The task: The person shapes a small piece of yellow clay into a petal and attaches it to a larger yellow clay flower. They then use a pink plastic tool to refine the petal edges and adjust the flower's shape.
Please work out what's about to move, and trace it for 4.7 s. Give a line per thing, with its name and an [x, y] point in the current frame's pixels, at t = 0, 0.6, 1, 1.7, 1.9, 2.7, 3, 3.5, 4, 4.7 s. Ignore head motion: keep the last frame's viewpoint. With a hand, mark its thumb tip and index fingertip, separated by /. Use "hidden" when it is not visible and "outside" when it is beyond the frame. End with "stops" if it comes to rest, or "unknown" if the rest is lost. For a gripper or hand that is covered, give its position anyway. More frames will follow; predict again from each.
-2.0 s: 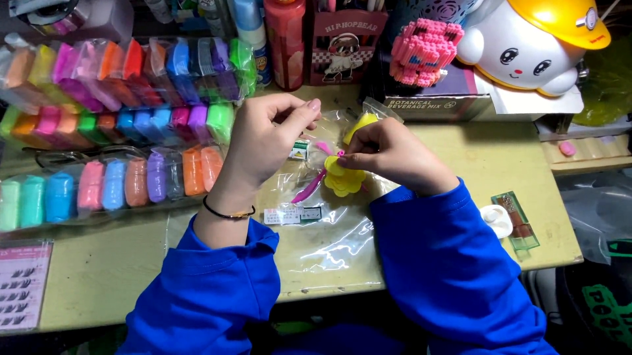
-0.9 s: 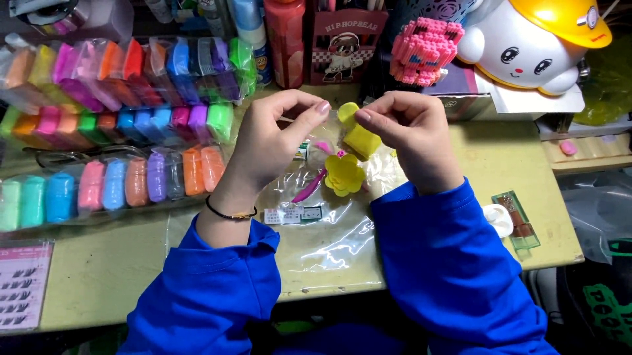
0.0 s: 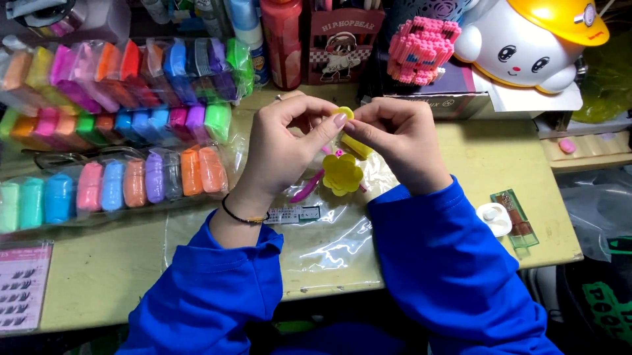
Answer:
small yellow clay petal: [344, 114] [343, 111] [342, 110] [347, 112] [347, 112] [349, 102] [350, 100] [353, 109] [350, 128] [349, 127]
left hand: [347, 119]/[342, 115] [349, 112]/[348, 112] [349, 117]/[345, 113] [344, 125]/[344, 121] [344, 121]/[342, 117] [354, 120]/[345, 107] [344, 105]/[338, 95] [350, 124]/[342, 117] [336, 142]/[339, 141] [335, 141]/[341, 136]
right hand: [338, 124]/[342, 121] [336, 123]/[340, 122] [339, 120]/[343, 116] [340, 112]/[345, 109] [342, 114]/[345, 112] [346, 116]/[347, 109] [349, 117]/[347, 108] [351, 112]/[353, 103] [338, 138]/[345, 132] [339, 134]/[342, 124]

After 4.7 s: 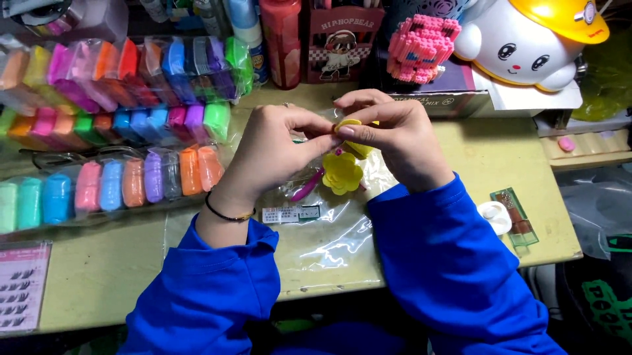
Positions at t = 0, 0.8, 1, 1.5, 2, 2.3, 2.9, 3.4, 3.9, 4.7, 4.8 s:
left hand: [334, 140]/[340, 134] [331, 143]/[335, 143] [331, 143]/[336, 140] [330, 141]/[335, 139] [328, 125]/[338, 130] [334, 124]/[342, 125] [330, 108]/[336, 117] [336, 112]/[335, 122] [345, 117]/[346, 111] [342, 117]/[342, 114] [338, 117]/[338, 116]

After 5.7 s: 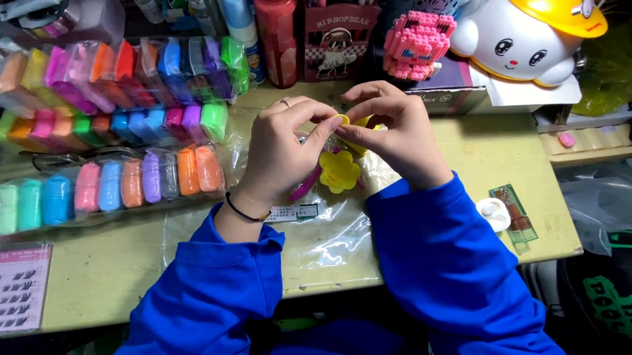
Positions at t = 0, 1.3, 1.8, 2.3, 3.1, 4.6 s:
small yellow clay petal: [342, 119] [342, 118] [341, 120] [338, 117] [343, 114] [339, 106]
right hand: [337, 132]/[343, 120] [341, 129]/[346, 119] [339, 132]/[343, 122] [337, 131]/[340, 118] [344, 119]/[347, 112] [341, 116]/[343, 108]

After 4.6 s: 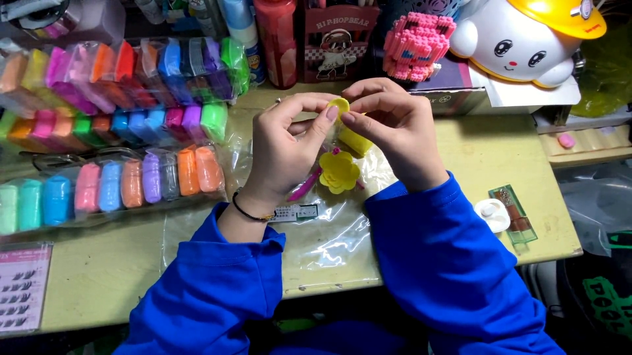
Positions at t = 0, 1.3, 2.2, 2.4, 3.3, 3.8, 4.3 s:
small yellow clay petal: [339, 106] [342, 101] [346, 109] [343, 110] [354, 107] [346, 108] [343, 108]
left hand: [337, 107]/[337, 109] [337, 111]/[338, 108] [335, 112]/[341, 107] [334, 124]/[334, 102] [327, 111]/[331, 110] [337, 109]/[339, 114] [332, 109]/[331, 106]
right hand: [340, 116]/[343, 108] [343, 110]/[346, 104] [335, 118]/[338, 94] [341, 115]/[343, 96] [352, 110]/[350, 99] [346, 112]/[342, 94] [343, 113]/[344, 102]

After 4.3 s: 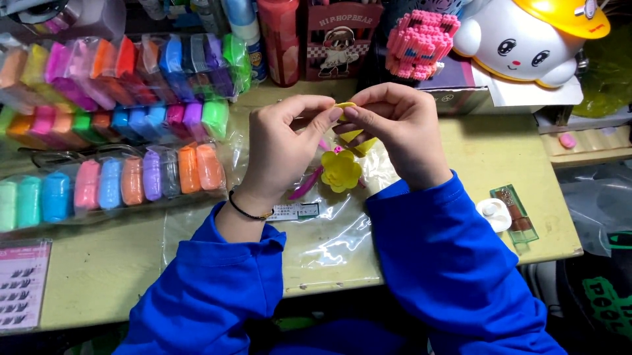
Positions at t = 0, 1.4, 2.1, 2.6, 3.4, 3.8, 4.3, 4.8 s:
left hand: [335, 107]/[334, 104] [346, 112]/[341, 93] [337, 110]/[347, 107] [339, 111]/[345, 105] [343, 112]/[351, 107] [334, 103]/[339, 99] [341, 105]/[344, 96] [359, 125]/[354, 104]
right hand: [345, 111]/[346, 101] [352, 104]/[356, 94] [358, 109]/[358, 107] [354, 112]/[358, 106] [353, 114]/[352, 112] [352, 117]/[351, 109] [338, 129]/[339, 119] [344, 127]/[346, 122]

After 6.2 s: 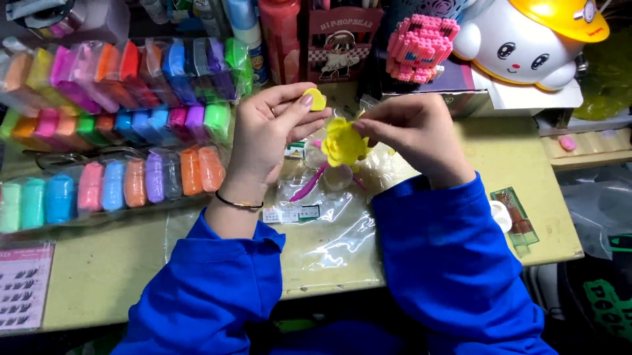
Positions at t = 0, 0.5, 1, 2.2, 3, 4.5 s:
small yellow clay petal: [315, 100] [344, 98] [344, 97] [350, 97] [354, 94] [358, 92]
yellow clay flower: [344, 143] [343, 119] [344, 118] [349, 117] [354, 115] [356, 113]
left hand: [311, 93]/[313, 85] [302, 87]/[324, 92] [310, 92]/[327, 94] [346, 114]/[334, 92] [303, 90]/[336, 95] [314, 98]/[343, 98]
right hand: [354, 129]/[354, 121] [363, 106]/[364, 100] [364, 104]/[365, 99] [347, 110]/[351, 90] [356, 105]/[361, 92] [357, 106]/[363, 90]

